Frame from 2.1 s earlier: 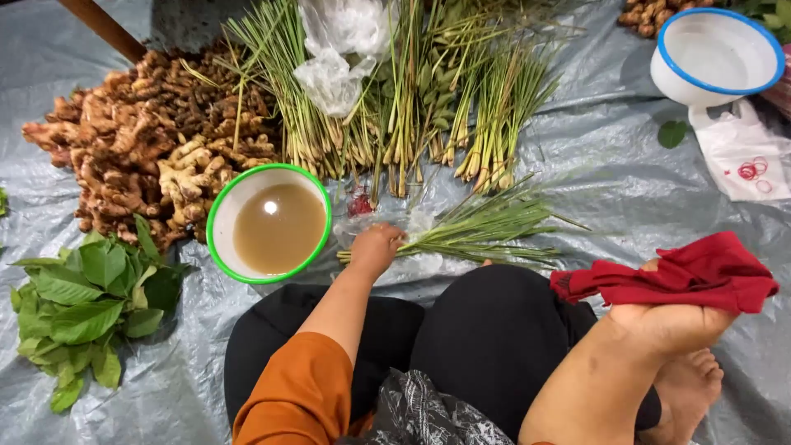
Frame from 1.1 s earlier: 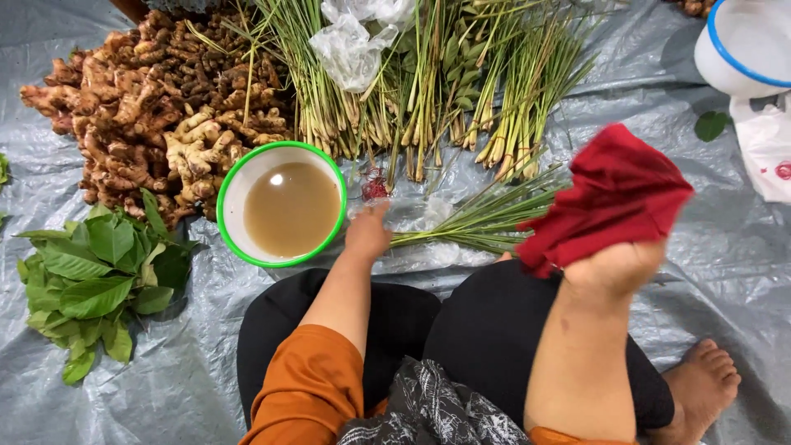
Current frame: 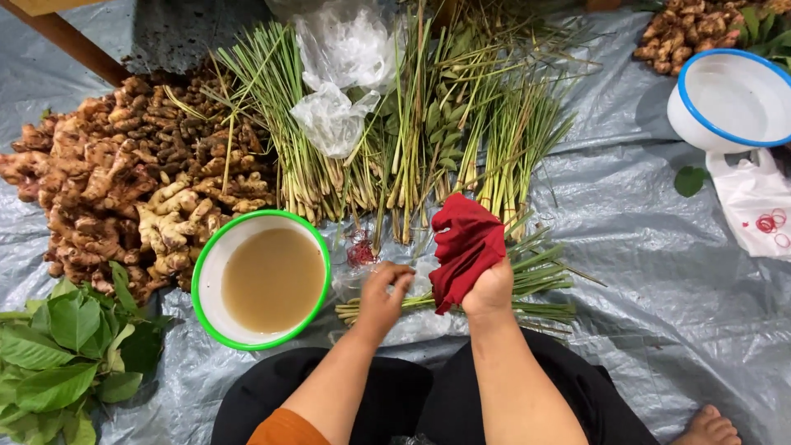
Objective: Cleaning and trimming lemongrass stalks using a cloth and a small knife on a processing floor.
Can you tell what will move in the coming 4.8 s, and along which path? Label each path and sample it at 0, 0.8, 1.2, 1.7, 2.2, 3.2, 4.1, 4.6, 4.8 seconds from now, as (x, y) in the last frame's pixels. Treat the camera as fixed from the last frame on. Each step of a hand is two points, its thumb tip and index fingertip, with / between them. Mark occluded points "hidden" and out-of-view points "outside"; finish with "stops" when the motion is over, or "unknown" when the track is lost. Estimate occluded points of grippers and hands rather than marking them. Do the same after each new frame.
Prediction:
red cloth: (466, 247) (460, 247) (467, 241) (463, 247) (472, 244) (513, 220) (500, 228) (454, 257) (419, 260)
lemongrass stalk with pale base: hidden hidden hidden hidden hidden (394, 150) (382, 180) (390, 152) (434, 127)
left hand: (413, 276)/(414, 273) (431, 289)/(431, 288) (429, 291)/(429, 284) (417, 283)/(423, 290) (423, 279)/(427, 284) (399, 172)/(403, 165) (363, 243)/(377, 243) (417, 285)/(424, 267) (418, 279)/(404, 256)
right hand: (507, 223)/(471, 215) (482, 236)/(475, 223) (495, 231)/(485, 217) (490, 239)/(482, 227) (501, 235)/(490, 225) (539, 217)/(526, 203) (522, 217)/(498, 209) (471, 233)/(445, 244) (414, 266)/(415, 281)

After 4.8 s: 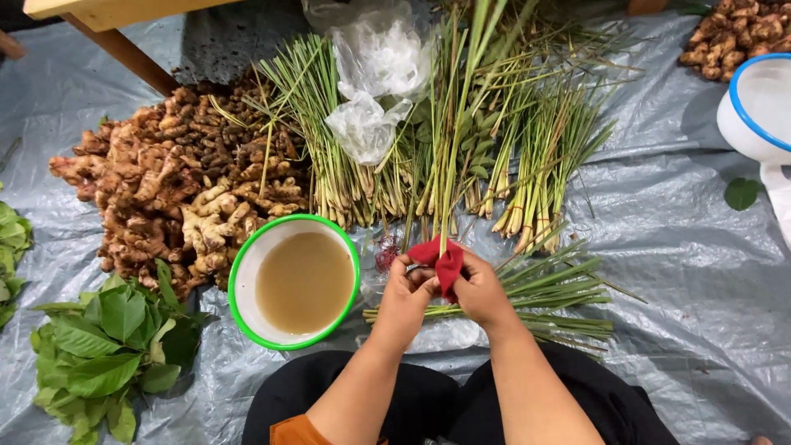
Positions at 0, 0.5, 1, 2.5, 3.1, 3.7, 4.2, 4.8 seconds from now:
red cloth: (441, 260) (411, 290) (404, 293) (415, 296) (410, 303) (397, 305) (418, 295) (435, 273)
lemongrass stalk with pale base: (460, 130) (311, 163) (298, 168) (332, 170) (326, 173) (341, 168) (298, 176) (347, 173)
left hand: (440, 279)/(427, 256) (402, 259)/(396, 248) (384, 248)/(378, 239) (389, 258)/(395, 245) (391, 256)/(396, 247) (386, 256)/(391, 246) (364, 246)/(367, 234) (387, 254)/(394, 243)
right hand: (436, 265)/(437, 280) (411, 282)/(411, 298) (400, 294)/(403, 305) (419, 264)/(418, 289) (402, 286)/(403, 300) (390, 301)/(391, 307) (437, 286)/(416, 281) (465, 254)/(451, 252)

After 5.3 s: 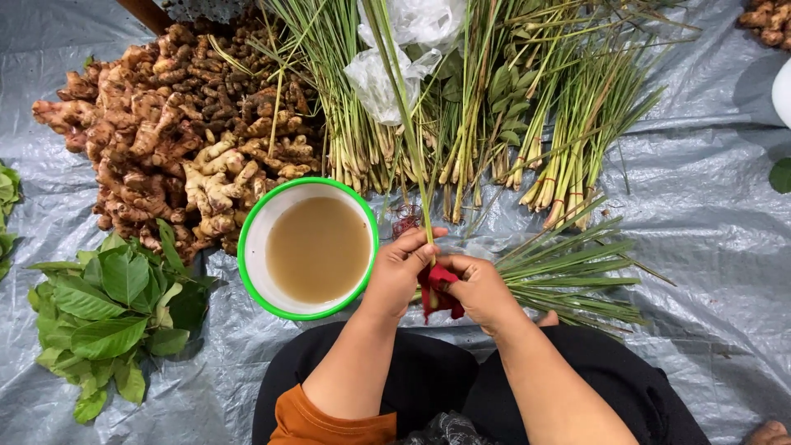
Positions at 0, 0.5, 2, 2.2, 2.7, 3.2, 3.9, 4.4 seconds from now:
red cloth: (438, 290) (472, 262) (468, 248) (479, 249) (575, 242) (496, 249) (546, 231) (538, 237)
lemongrass stalk with pale base: (410, 142) (591, 130) (617, 159) (623, 149) (688, 186) (609, 125) (623, 154) (629, 148)
left hand: (439, 246)/(445, 232) (461, 262)/(457, 276) (458, 265)/(453, 270) (467, 271)/(462, 276) (471, 307)/(461, 320) (456, 285)/(445, 304) (489, 308)/(499, 271) (479, 294)/(485, 286)
right hand: (435, 278)/(434, 264) (481, 241)/(482, 233) (468, 246)/(474, 238) (493, 238)/(499, 228) (612, 233)/(608, 217) (514, 238)/(516, 222) (555, 228)/(562, 215) (553, 227)/(546, 215)

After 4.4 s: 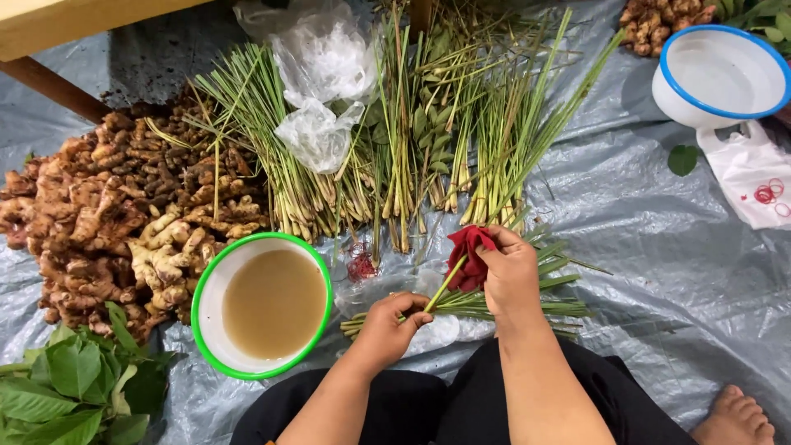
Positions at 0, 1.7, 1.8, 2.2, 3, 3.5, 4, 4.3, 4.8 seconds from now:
red cloth: (468, 256) (769, 352) (748, 344) (608, 294) (513, 196) (518, 175) (490, 231) (441, 283) (367, 293)
lemongrass stalk with pale base: (525, 167) (460, 297) (457, 299) hidden hidden hidden hidden hidden hidden
lemongrass stalk with brownish leaves: hidden hidden hidden hidden (400, 170) (397, 162) (383, 168) (359, 164) (385, 142)
left hand: (427, 318)/(431, 309) (404, 323)/(410, 317) (400, 318)/(405, 312) (392, 310)/(394, 308) (408, 244)/(403, 244) (402, 230)/(391, 234) (395, 264)/(396, 265) (401, 281)/(396, 278) (378, 274)/(382, 256)
right hand: (479, 245)/(471, 235) outside unknown

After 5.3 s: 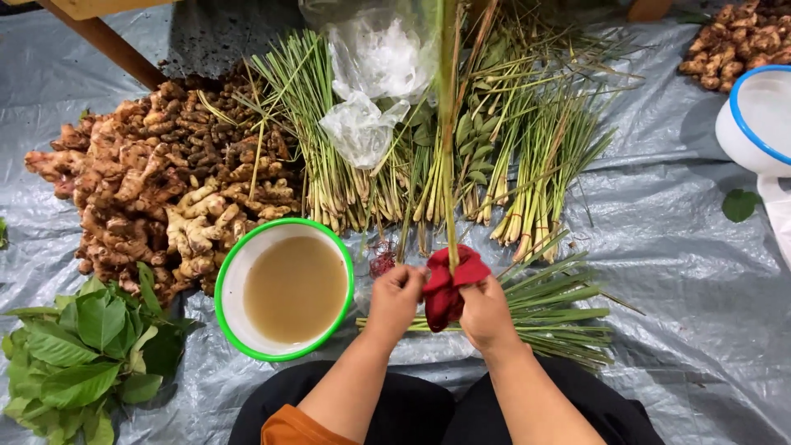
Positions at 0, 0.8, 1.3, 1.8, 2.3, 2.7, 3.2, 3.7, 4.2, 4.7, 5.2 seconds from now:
red cloth: (450, 283) (416, 306) (468, 301) (483, 291) stops
lemongrass stalk with brownish leaves: (446, 142) (371, 162) (385, 160) (515, 189) (406, 197) (395, 202) (363, 190) (394, 181) (320, 185) (290, 180) (332, 139)
dry brown lemongrass outer sheath: hidden hidden hidden hidden hidden hidden hidden (429, 228) (527, 199) (583, 219) (668, 86)
left hand: (424, 273)/(425, 285) (407, 260)/(408, 243) (423, 270)/(413, 247) (474, 308)/(462, 282) (437, 271)/(432, 264) (430, 261)/(428, 255) (405, 251)/(403, 243) (435, 267)/(427, 257) (396, 244)/(387, 242) (359, 238)/(352, 230) (389, 240)/(387, 228)
right hand: (460, 264)/(447, 259) (425, 295)/(419, 308) (495, 273)/(496, 263) (476, 258)/(475, 253) (438, 286)/(440, 277) (451, 271)/(452, 269) (443, 277)/(443, 264) (447, 285)/(442, 285) (483, 250)/(478, 254) (534, 242)/(528, 235) (600, 128)/(611, 108)

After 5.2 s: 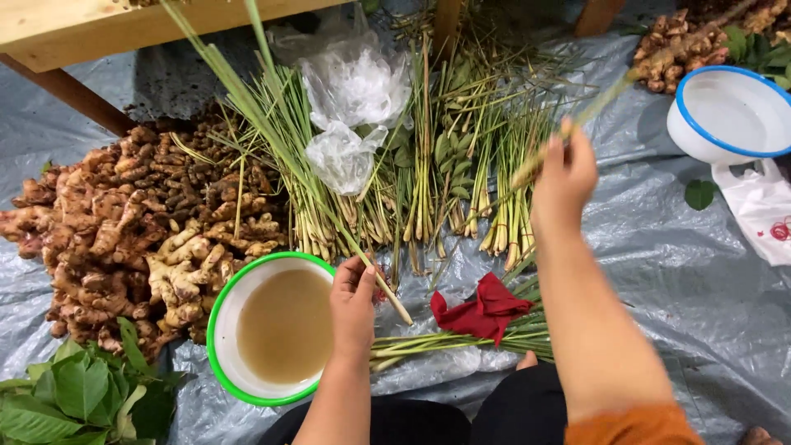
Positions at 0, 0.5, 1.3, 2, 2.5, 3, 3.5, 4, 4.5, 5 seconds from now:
red cloth: (482, 310) (482, 310) (439, 297) (421, 276) (434, 275) (454, 268) (425, 306) (401, 316) (391, 335) (421, 293)
lemongrass stalk with brownish leaves: (303, 179) (344, 194) (398, 188) (334, 191) (300, 207) (328, 193) (285, 205) (259, 219) (276, 209) (429, 173)
left hand: (371, 270)/(368, 258) (364, 270)/(368, 258) (414, 277)/(402, 290) (404, 282)/(376, 289) (396, 286)/(365, 300) (366, 268)/(385, 278) (341, 268)/(355, 280) (320, 270)/(338, 282) (353, 265)/(371, 270) (429, 302)/(415, 292)
right hand: (552, 141)/(560, 122) (478, 255)/(479, 253) (473, 262)/(478, 261) (409, 297)/(434, 244) (479, 247)/(467, 239) (460, 260)/(455, 249) (411, 320)/(401, 283) (396, 308)/(391, 309) (400, 307)/(385, 301) (433, 271)/(429, 264)

